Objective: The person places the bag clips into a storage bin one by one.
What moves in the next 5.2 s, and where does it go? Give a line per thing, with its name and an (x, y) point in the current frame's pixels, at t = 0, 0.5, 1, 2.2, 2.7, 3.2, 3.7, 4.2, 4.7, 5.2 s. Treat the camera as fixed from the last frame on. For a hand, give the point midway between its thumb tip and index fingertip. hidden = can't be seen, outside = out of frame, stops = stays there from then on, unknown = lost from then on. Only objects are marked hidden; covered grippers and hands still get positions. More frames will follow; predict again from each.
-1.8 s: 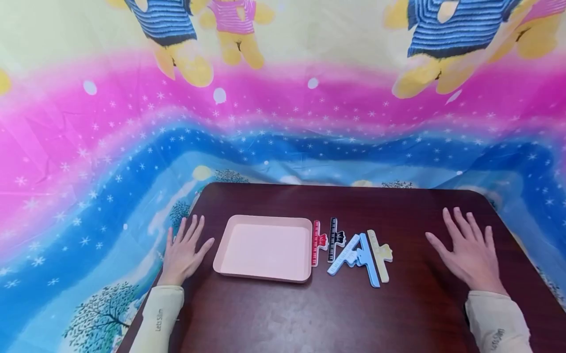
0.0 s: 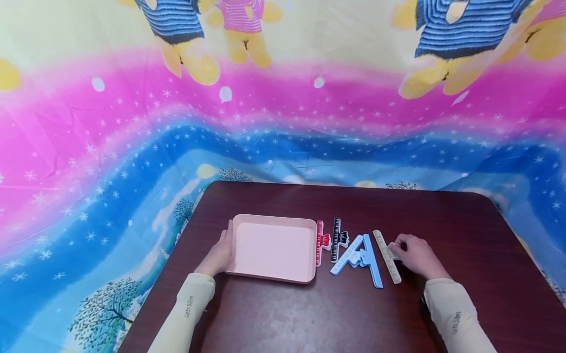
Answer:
cream bag clip: (387, 256) (390, 244) (389, 239) (369, 233) (359, 231) (352, 230) (342, 230) (330, 230) (317, 231) (306, 232)
right hand: (396, 251) (401, 242) (400, 238) (380, 232) (370, 230) (363, 228) (353, 228) (341, 227) (328, 229) (317, 229)

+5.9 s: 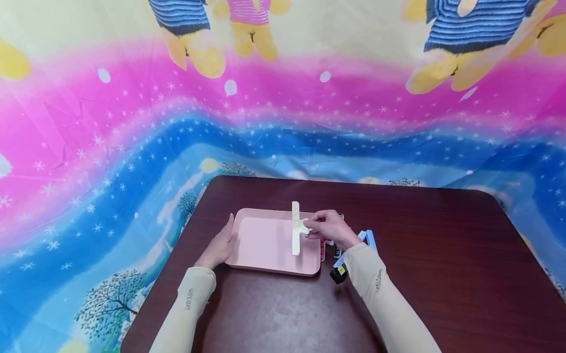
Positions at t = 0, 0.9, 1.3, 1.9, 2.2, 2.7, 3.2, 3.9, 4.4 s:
cream bag clip: (297, 227) (277, 227) (266, 229) (256, 230) (253, 230) (248, 231) (247, 233) (246, 236) (247, 238)
right hand: (308, 226) (287, 223) (274, 223) (265, 225) (262, 225) (258, 227) (256, 229) (256, 234) (256, 235)

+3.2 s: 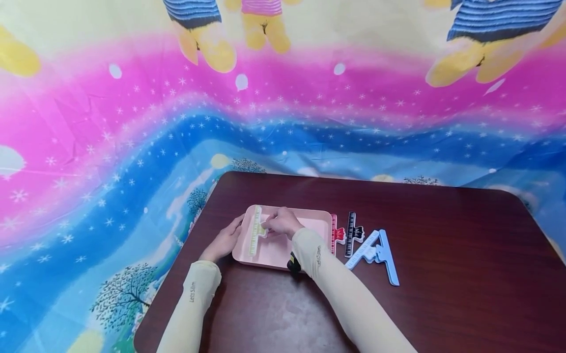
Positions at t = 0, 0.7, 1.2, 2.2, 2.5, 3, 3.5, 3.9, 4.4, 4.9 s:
right hand: (265, 227) (265, 231) (266, 232) (262, 232) (264, 233) (265, 234) (290, 223) (332, 223) (374, 238) (382, 256)

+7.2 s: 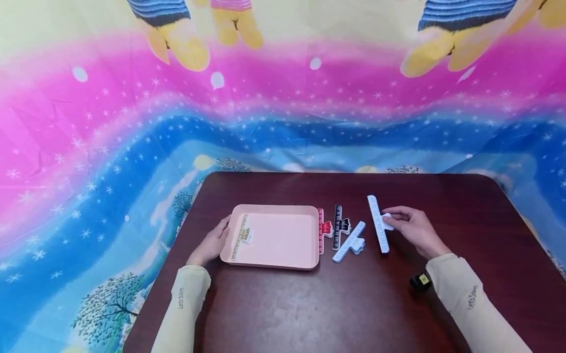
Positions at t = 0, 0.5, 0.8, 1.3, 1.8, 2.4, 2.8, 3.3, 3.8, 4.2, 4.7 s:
light blue bag clip: (379, 224) (379, 223) (376, 225) (374, 223) (374, 222) (373, 222) (370, 220) (364, 219) (353, 215) (339, 212) (328, 211)
right hand: (387, 214) (388, 215) (385, 218) (384, 218) (384, 218) (382, 217) (381, 216) (373, 214) (362, 210) (349, 208) (336, 208)

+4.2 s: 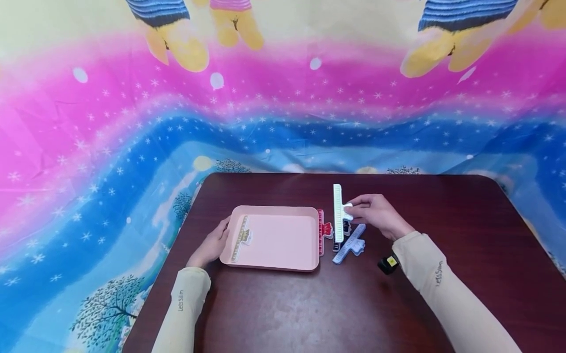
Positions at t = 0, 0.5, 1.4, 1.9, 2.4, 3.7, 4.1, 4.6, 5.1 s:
light blue bag clip: (340, 213) (328, 212) (306, 212) (296, 211) (288, 213) (261, 216) (258, 218) (260, 224) (258, 228)
right hand: (349, 209) (336, 208) (315, 208) (304, 208) (295, 209) (268, 212) (266, 214) (268, 218) (266, 224)

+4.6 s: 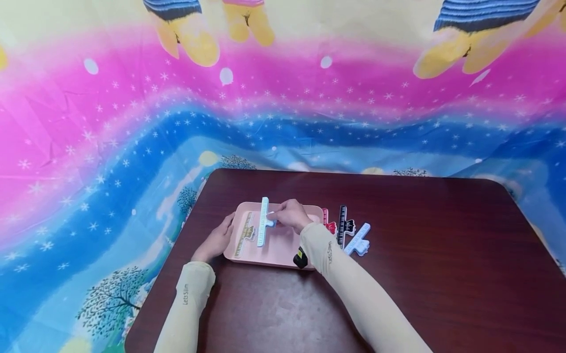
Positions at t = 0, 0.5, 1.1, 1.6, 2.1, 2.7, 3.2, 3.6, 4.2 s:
light blue bag clip: (264, 222) (262, 226) (262, 228) (264, 232) stops
right hand: (272, 217) (270, 223) (271, 226) (273, 228) stops

